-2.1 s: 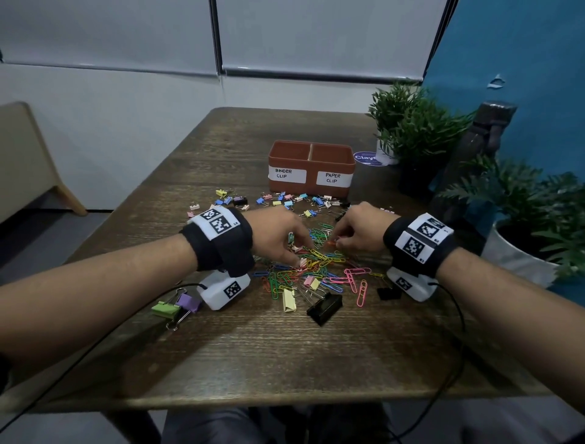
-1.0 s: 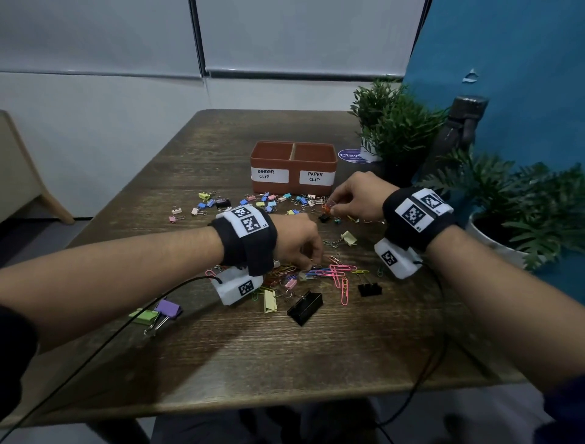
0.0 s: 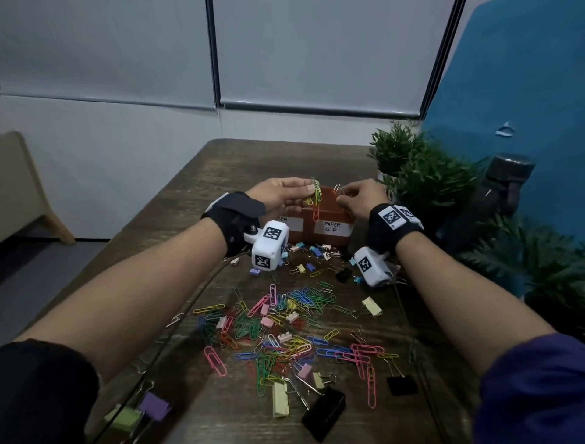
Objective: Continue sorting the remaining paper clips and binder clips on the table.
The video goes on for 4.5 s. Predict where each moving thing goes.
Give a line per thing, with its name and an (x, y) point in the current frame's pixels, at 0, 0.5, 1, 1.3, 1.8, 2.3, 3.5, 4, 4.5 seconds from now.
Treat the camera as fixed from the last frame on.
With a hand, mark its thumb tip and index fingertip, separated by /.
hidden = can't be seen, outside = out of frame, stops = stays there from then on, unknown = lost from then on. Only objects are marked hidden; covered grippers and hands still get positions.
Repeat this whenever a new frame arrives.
large black binder clip: (324, 413) (324, 413) (324, 413) (324, 413) (325, 409) (274, 281) hidden (191, 285) (191, 285)
large pale yellow binder clip: (280, 400) (280, 400) (280, 400) (280, 400) (280, 400) (280, 400) (245, 304) (206, 308) (166, 312)
medium black binder clip: (402, 385) (402, 385) (402, 385) (402, 385) (397, 385) (399, 346) hidden hidden hidden
bunch of yellow and orange paper clips: (315, 199) (321, 185) hidden hidden hidden hidden hidden hidden hidden
left hand: (310, 190)/(315, 187) (320, 177)/(316, 177) (326, 189)/(324, 191) (324, 211)/(321, 210) outside/(342, 384) (283, 304)/(273, 273) (255, 321)/(256, 298) (221, 323)/(223, 309) outside/(168, 393)
right hand: (337, 197)/(339, 195) (337, 201)/(339, 196) (342, 204)/(342, 197) (342, 227)/(340, 218) (404, 406)/(404, 359) (409, 345)/(416, 346) (368, 341)/(365, 323) (322, 392)/(326, 375) (323, 379)/(324, 379)

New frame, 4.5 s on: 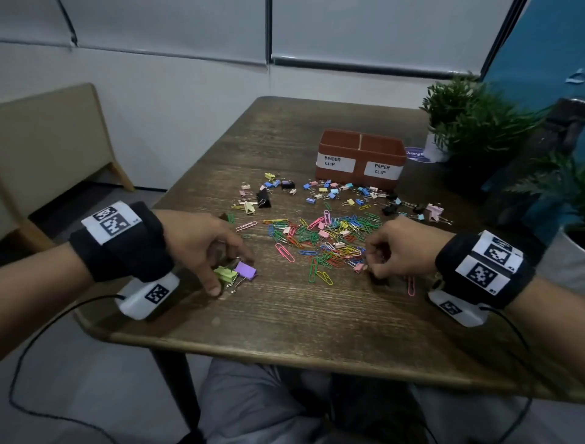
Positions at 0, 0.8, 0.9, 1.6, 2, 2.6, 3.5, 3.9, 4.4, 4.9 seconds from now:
purple binder clip: (245, 270) (258, 258) (260, 255) (268, 264) (268, 266) (281, 263) (252, 195) stops
green binder clip: (226, 275) (246, 264) (249, 262) (252, 254) (258, 253) (249, 226) (239, 193) stops
medium pale yellow binder clip: hidden hidden hidden (414, 233) (414, 233) (407, 212) hidden hidden hidden hidden
left hand: (217, 298)/(255, 263) (249, 266)/(256, 255) (253, 263)/(258, 255) (267, 263)/(265, 257) (268, 266)/(275, 260) (284, 271)/(281, 264) (228, 232)/(233, 215) (224, 221)/(236, 215) (222, 215)/(247, 210) (225, 208)/(254, 207)
right hand: (372, 271)/(374, 269) (347, 283)/(346, 264) (349, 274)/(348, 263) (426, 209)/(422, 203) (407, 217)/(412, 212) (392, 227)/(388, 220) (347, 232)/(346, 234) (346, 239)/(354, 237) (319, 194)/(318, 192) (283, 207)/(276, 203)

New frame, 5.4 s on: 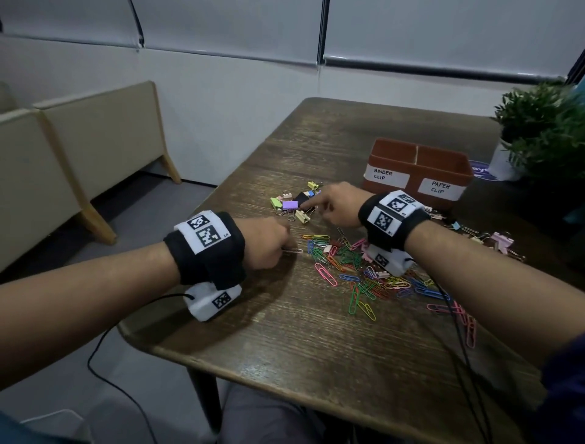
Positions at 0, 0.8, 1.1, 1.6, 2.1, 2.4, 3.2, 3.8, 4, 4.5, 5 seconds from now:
left hand: (276, 246)/(293, 250) (334, 248)/(352, 243) (344, 249)/(349, 255) (387, 270)/(386, 262) (384, 284)/(381, 278) (378, 227)/(374, 230) (363, 251)/(368, 247) (349, 214)/(343, 224) (330, 198)/(319, 205) (338, 253)/(343, 250) (337, 280)/(349, 271)
right hand: (327, 210)/(300, 207) (416, 261)/(405, 246) (406, 256)/(394, 242) (412, 235)/(419, 238) (388, 208)/(393, 205) (380, 203)/(385, 200) (384, 255)/(384, 251) (370, 267)/(358, 253) (370, 258)/(373, 256) (354, 210)/(365, 204) (384, 256)/(367, 252)

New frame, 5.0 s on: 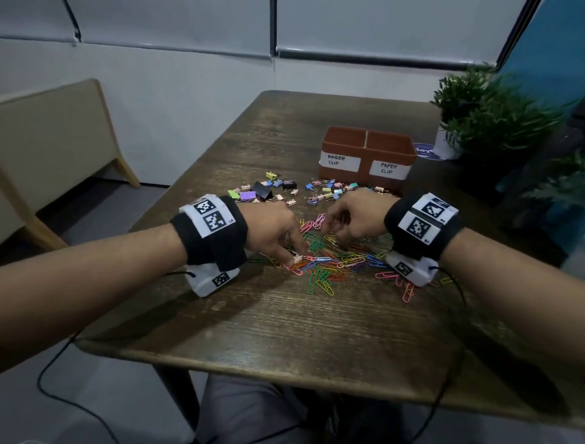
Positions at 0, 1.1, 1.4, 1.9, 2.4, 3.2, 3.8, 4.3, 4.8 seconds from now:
bunch of pink and yellow paper clips: hidden hidden hidden hidden hidden (314, 225) (351, 128) (385, 132) hidden
bunch of silver paper clips: hidden hidden hidden hidden hidden (352, 206) (404, 118) hidden hidden
pile of colored paper clips: (327, 259) (327, 259) (327, 259) (327, 259) (325, 256) (346, 255) stops
left hand: (296, 263)/(308, 253) (292, 253)/(293, 244) (281, 195)/(281, 189) (284, 200)/(290, 202) (305, 275)/(313, 227) (309, 224)/(307, 227) (346, 131)/(347, 135) (384, 136)/(381, 138) (375, 181)/(378, 185)
right hand: (339, 236)/(324, 234) (340, 223)/(328, 226) (341, 222)/(329, 219) (348, 236)/(315, 216) (345, 257)/(326, 224) (355, 211)/(354, 212) (406, 127)/(407, 126) (390, 146)/(392, 144) (403, 187)/(393, 181)

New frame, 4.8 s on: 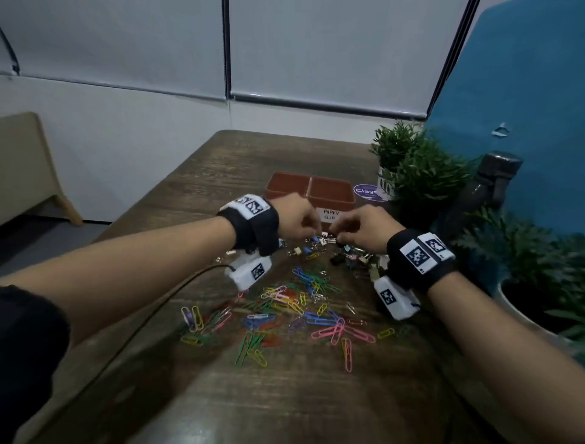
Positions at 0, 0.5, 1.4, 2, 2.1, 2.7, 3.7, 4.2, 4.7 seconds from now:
large light pink paper clip: hidden hidden hidden hidden hidden hidden (282, 266) (319, 187) hidden
left hand: (312, 231)/(317, 234) (276, 273)/(292, 282) (277, 318)/(278, 287) (276, 307)/(279, 289) (278, 306)/(282, 284) (271, 296)/(273, 291) (273, 265)/(275, 259) (309, 187)/(308, 182) (333, 195)/(330, 183)
right hand: (339, 236)/(330, 231) (326, 266)/(307, 263) (310, 312)/(306, 284) (315, 292)/(313, 292) (315, 286)/(311, 285) (319, 250)/(317, 250) (314, 233)/(307, 224) (315, 296)/(312, 268) (318, 287)/(314, 274)

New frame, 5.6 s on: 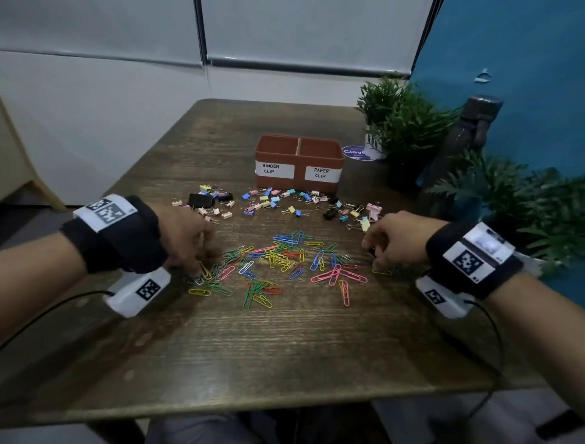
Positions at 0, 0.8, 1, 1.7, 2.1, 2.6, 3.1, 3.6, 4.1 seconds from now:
left hand: (199, 273)/(206, 249) (167, 242)/(187, 240) (165, 233)/(184, 233) (175, 274)/(171, 261) (242, 277)/(237, 279) (240, 299)/(229, 301) (273, 303)/(274, 295) (272, 292)/(273, 248) (266, 251)/(268, 247)
right hand: (373, 268)/(365, 252) (333, 272)/(317, 265) (327, 247)/(307, 239) (346, 273)/(338, 272) (304, 284)/(298, 281) (333, 269)/(332, 271) (300, 276)/(290, 277) (299, 270)/(285, 231) (298, 245)/(300, 245)

